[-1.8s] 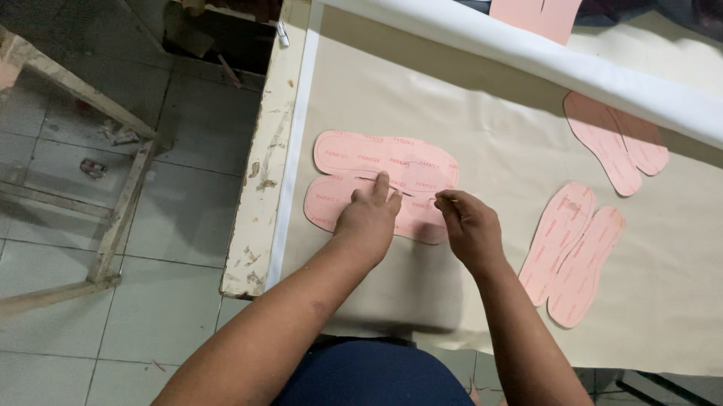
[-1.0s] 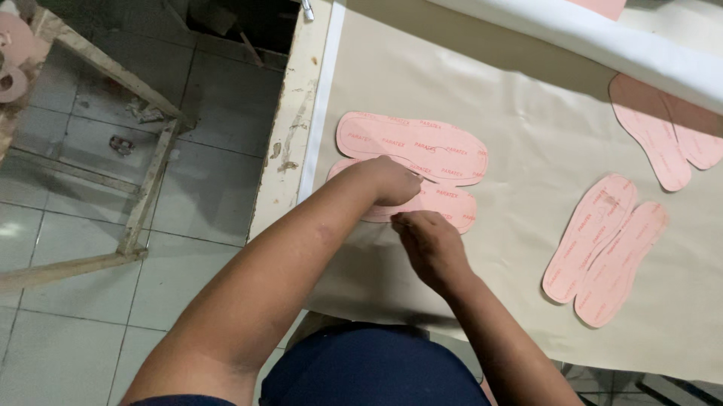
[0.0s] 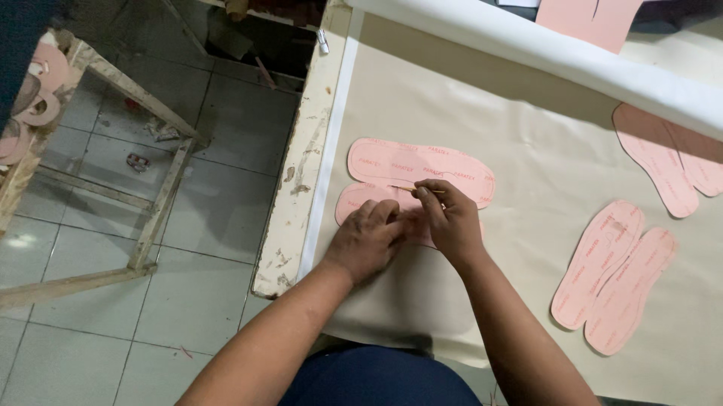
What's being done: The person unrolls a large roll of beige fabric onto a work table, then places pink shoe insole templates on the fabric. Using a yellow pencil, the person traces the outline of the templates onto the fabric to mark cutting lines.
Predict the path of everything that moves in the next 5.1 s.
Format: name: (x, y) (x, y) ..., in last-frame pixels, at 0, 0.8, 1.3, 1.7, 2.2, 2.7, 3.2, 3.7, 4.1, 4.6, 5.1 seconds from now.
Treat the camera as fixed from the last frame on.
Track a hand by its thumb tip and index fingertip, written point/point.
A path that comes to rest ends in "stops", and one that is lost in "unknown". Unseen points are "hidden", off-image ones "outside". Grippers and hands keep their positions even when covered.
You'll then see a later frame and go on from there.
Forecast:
pink paired insole template: (413, 192) (413, 192) (413, 192) (398, 190) (341, 200) (464, 232) (557, 212) (616, 200) (545, 224) (530, 218) (534, 219)
stained pink paired insole template: (613, 276) (613, 276) (613, 276) (610, 268) (590, 270) (594, 113) stops
yellow pencil: (423, 191) (514, 230) (562, 258) (599, 280) (645, 307) (570, 257) (639, 265) (630, 263) (623, 262) (615, 260) (614, 265)
left hand: (401, 240)/(406, 227) (401, 238)/(412, 218) (375, 211)/(358, 176) (362, 209)/(322, 169) (284, 221)/(268, 218) (388, 233)/(377, 214) (459, 247)/(458, 209) (455, 248)/(454, 212) (459, 252)/(456, 220) (463, 252)/(460, 220) (464, 248)/(465, 217)
right hand: (423, 192)/(420, 186) (513, 235)/(510, 230) (574, 299)/(629, 296) (583, 301)/(652, 302) (619, 301)/(615, 299) (566, 259)/(557, 250) (609, 261)/(607, 260) (683, 248)/(680, 248) (603, 259)/(599, 260) (585, 260)/(593, 254) (585, 263)/(595, 262)

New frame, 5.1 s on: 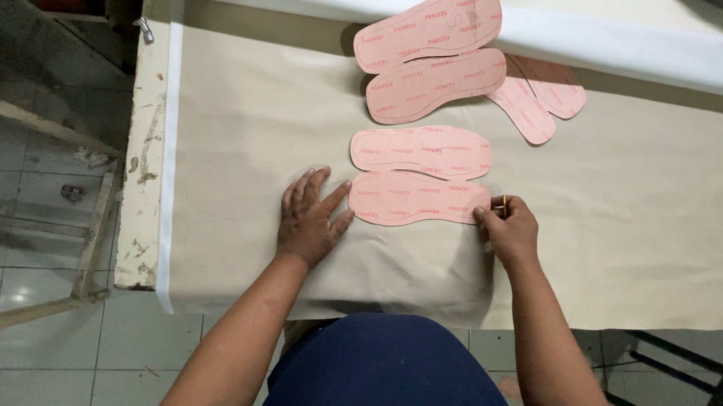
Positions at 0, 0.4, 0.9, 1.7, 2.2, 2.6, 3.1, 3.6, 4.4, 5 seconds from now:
yellow pencil: (504, 206) (504, 206) (503, 206) (501, 207) (500, 210) (499, 209) (485, 196) (369, 203) (383, 164) (379, 122)
left hand: (351, 214)/(348, 184) (350, 214)/(335, 179) (349, 213)/(336, 185) (345, 217)/(342, 193) (347, 217)/(343, 193) (347, 216)/(343, 192) (393, 232)/(400, 211) (404, 242)/(409, 223) (412, 234)/(414, 215) (406, 229)/(416, 210)
right hand: (478, 209)/(489, 207) (478, 210)/(489, 207) (476, 210)/(486, 211) (477, 211)/(483, 214) (477, 213)/(484, 217) (476, 214)/(484, 218) (466, 204)/(479, 200) (366, 210)/(367, 208) (375, 173)/(374, 171) (367, 127)/(370, 124)

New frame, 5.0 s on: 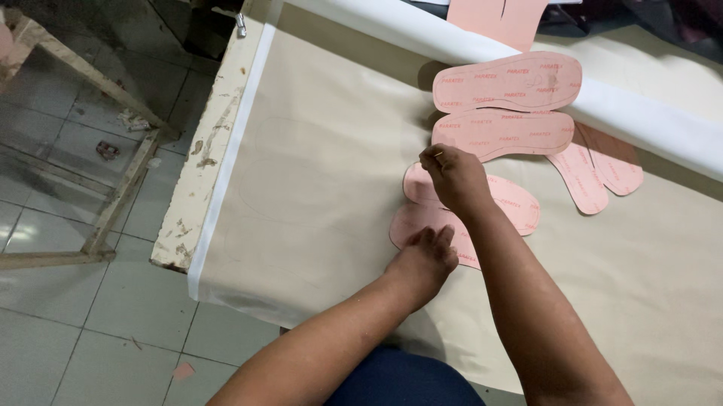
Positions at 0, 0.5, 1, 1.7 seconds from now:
yellow pencil: (437, 157) (552, 195) (522, 234) (456, 262)
left hand: (438, 266)/(451, 249) (420, 262)/(470, 228) (427, 256)/(476, 229) (412, 238)/(468, 229)
right hand: (425, 159)/(427, 157) (539, 192)/(538, 191) (518, 236)/(517, 232) (454, 268)/(454, 260)

